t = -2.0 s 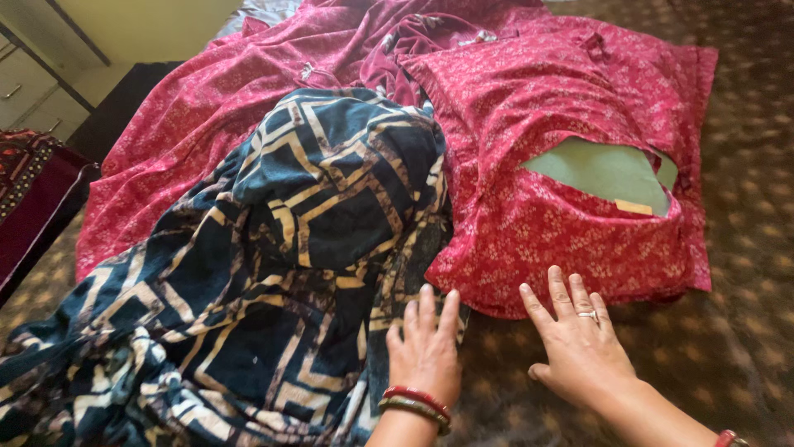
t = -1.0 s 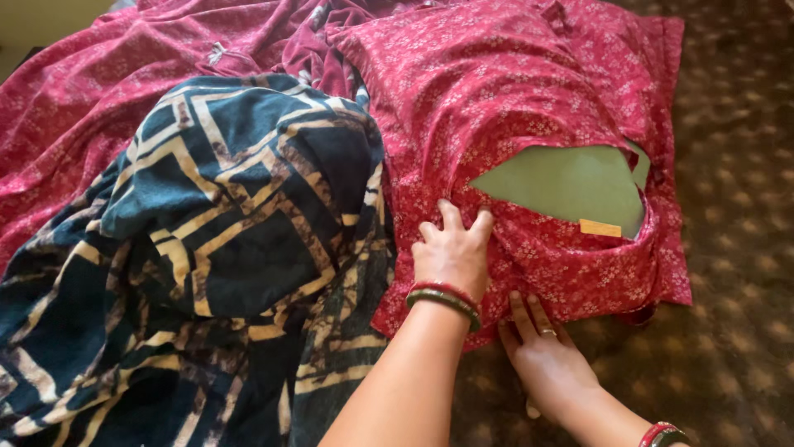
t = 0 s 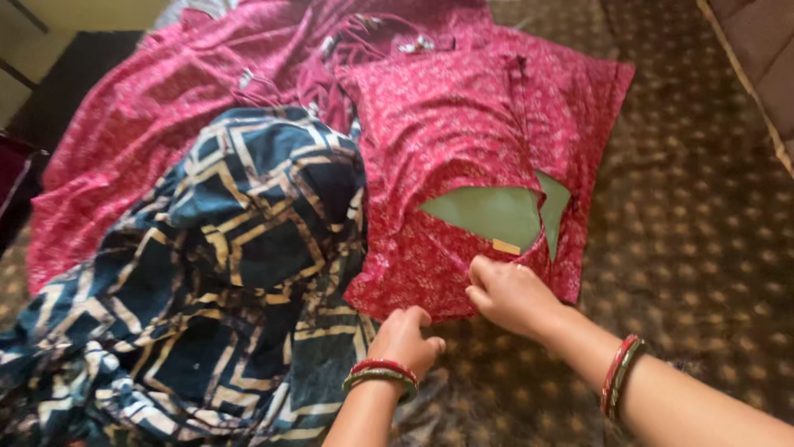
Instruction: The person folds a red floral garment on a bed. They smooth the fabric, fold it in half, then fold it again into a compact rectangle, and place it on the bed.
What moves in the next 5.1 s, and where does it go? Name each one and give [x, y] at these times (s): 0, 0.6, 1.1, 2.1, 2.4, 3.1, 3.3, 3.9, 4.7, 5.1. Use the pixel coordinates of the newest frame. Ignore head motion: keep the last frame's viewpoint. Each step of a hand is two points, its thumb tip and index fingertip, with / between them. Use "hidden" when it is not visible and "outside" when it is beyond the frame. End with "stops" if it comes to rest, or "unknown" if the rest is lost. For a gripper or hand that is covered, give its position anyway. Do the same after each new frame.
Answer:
red floral pillowcase: [444, 171] [432, 170] [441, 167] [401, 125] outside outside outside outside outside [205, 85]
mint green pillow: [490, 214] [495, 216] [500, 215] [511, 215] [531, 215] [288, 219] [222, 178] [209, 296] [311, 172] [325, 252]
left hand: [441, 336]/[425, 316] [393, 347]/[385, 319] [362, 273]/[351, 231] outside unknown
right hand: [474, 293]/[483, 283] [486, 303]/[492, 250] [485, 286]/[502, 251] outside outside outside outside [353, 100]/[343, 61] [382, 162]/[370, 82] [370, 176]/[375, 135]

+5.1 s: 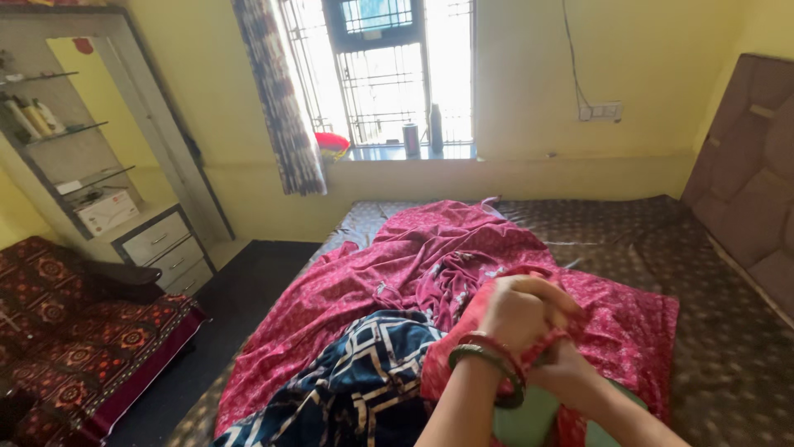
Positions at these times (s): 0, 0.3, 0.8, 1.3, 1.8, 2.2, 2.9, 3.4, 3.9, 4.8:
red floral pillowcase: [478, 335] [514, 324] [584, 321] [527, 308] [504, 310] [493, 309] [543, 323] [518, 346] [524, 345] [504, 378]
mint green pillow: [527, 420] [520, 425] [537, 413] [538, 413] [530, 416] [512, 428] [568, 431] [571, 430] [556, 427] outside
left hand: [545, 315]/[571, 306] [501, 389]/[485, 310] [499, 325]/[509, 297] [524, 325]/[525, 338] [483, 338]/[490, 326] [522, 331]/[469, 315] [547, 335]/[531, 350] [466, 275]/[462, 293] [525, 296]/[510, 293] [490, 298]/[480, 308]
right hand: [518, 379]/[517, 352] [514, 355]/[512, 334] [517, 338]/[520, 331] [518, 377]/[515, 357] [536, 405]/[501, 338] [522, 420]/[506, 355] [556, 389]/[558, 364] [577, 437]/[576, 364] outside/[549, 367] [525, 433]/[568, 343]

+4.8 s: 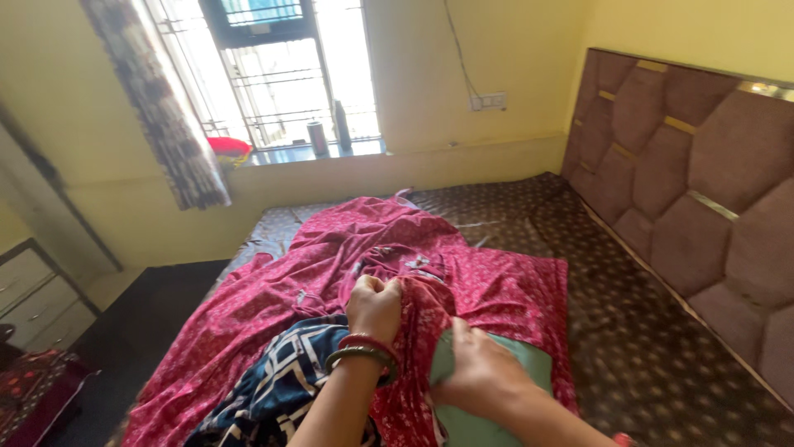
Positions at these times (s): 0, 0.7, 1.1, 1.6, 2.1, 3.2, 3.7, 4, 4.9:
red floral pillowcase: [414, 354] [400, 381] [390, 401] [502, 423] [423, 393] [380, 340] [380, 387] [383, 399] [462, 373]
mint green pillow: [469, 416] [468, 437] [471, 432] outside [622, 394] hidden hidden hidden hidden
left hand: [393, 280]/[386, 291] [391, 299]/[388, 304] [363, 330]/[359, 336] [498, 388]/[496, 379] [370, 346]/[343, 323] [402, 254]/[403, 241] [442, 316]/[439, 324] [441, 324]/[435, 336] [417, 356]/[389, 315]
right hand: [431, 401]/[463, 309] [436, 408]/[438, 313] [465, 445]/[446, 354] [521, 395]/[537, 359] [607, 326]/[593, 293] [585, 240]/[567, 225] [436, 358]/[429, 319] [434, 334]/[433, 327] [502, 330]/[469, 247]

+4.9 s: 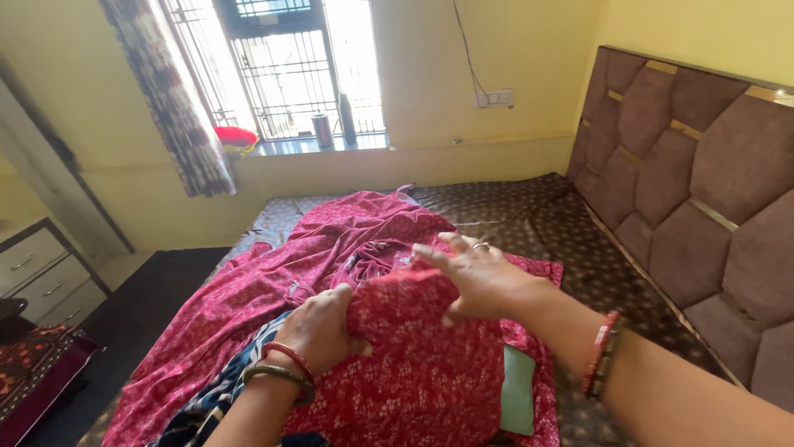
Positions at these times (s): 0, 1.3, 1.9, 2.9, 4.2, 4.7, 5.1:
red floral pillowcase: [409, 366] [426, 288] [415, 290] [387, 279] [430, 310] [424, 322] [371, 351]
mint green pillow: hidden hidden hidden [469, 420] [469, 420] [486, 427] [550, 420]
left hand: [368, 350]/[343, 310] [344, 205]/[338, 207] [407, 312]/[359, 256] [347, 199]/[334, 188] [376, 268]/[376, 258] [341, 268]/[332, 250] [255, 310]/[246, 312]
right hand: [448, 326]/[422, 246] [498, 164]/[482, 161] [469, 162]/[444, 159] [418, 269]/[441, 193] [530, 300]/[501, 286] [480, 396]/[490, 327] [539, 418]/[515, 363]

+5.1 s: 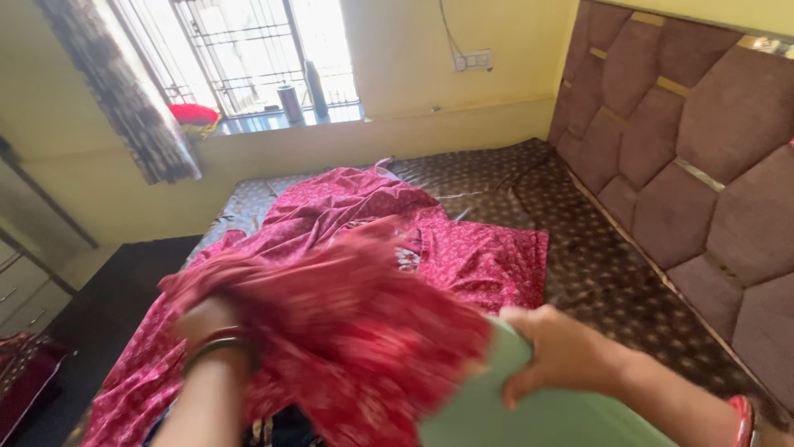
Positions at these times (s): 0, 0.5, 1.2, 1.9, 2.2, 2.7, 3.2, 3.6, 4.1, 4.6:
red floral pillowcase: [347, 335] [339, 365] [363, 367] [386, 369] stops
mint green pillow: [533, 410] [479, 350] outside hidden hidden hidden hidden hidden hidden hidden
left hand: [219, 302]/[210, 305] [374, 332]/[343, 271] outside/[337, 395] outside unknown
right hand: [520, 401]/[494, 346] [491, 353]/[486, 304] [437, 407]/[402, 339] outside unknown

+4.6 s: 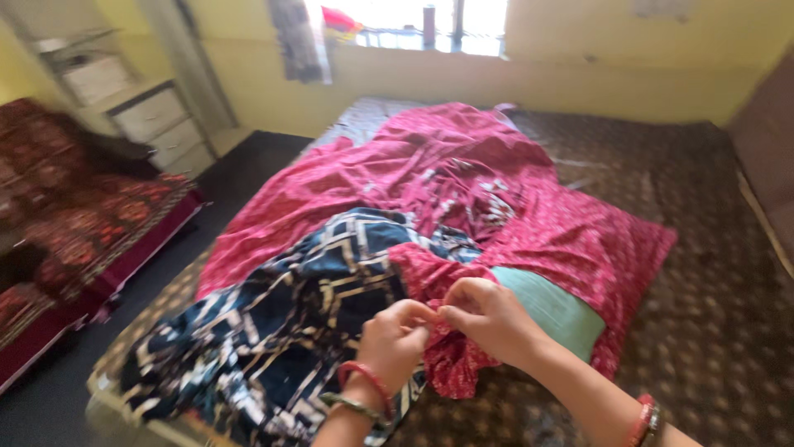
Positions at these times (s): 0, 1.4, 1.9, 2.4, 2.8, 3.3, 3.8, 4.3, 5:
red floral pillowcase: [440, 292] [463, 293] [470, 266] [455, 236] [455, 236] [455, 236] [455, 236] [455, 236] hidden
red floral pillowcase: [589, 248] [576, 252] [580, 224] [606, 276] [599, 294] [577, 272] [584, 255] [534, 280] [520, 179]
mint green pillow: [556, 313] [556, 313] [551, 266] [500, 307] [497, 373] [451, 362] [312, 282] [312, 282] hidden
left hand: [427, 322]/[431, 315] [513, 333]/[509, 314] [523, 292]/[521, 274] [522, 257]/[500, 202] [512, 326]/[478, 297] [490, 280]/[486, 281] [502, 299]/[514, 293] [421, 296]/[427, 284] [487, 123]/[472, 107]
right hand: [442, 311]/[446, 307] [590, 383]/[595, 400] [615, 273]/[605, 275] [659, 160]/[644, 165] [559, 196]/[555, 205] [620, 161]/[592, 179] [654, 172]/[620, 188] [625, 233]/[624, 234] [449, 204]/[440, 189]

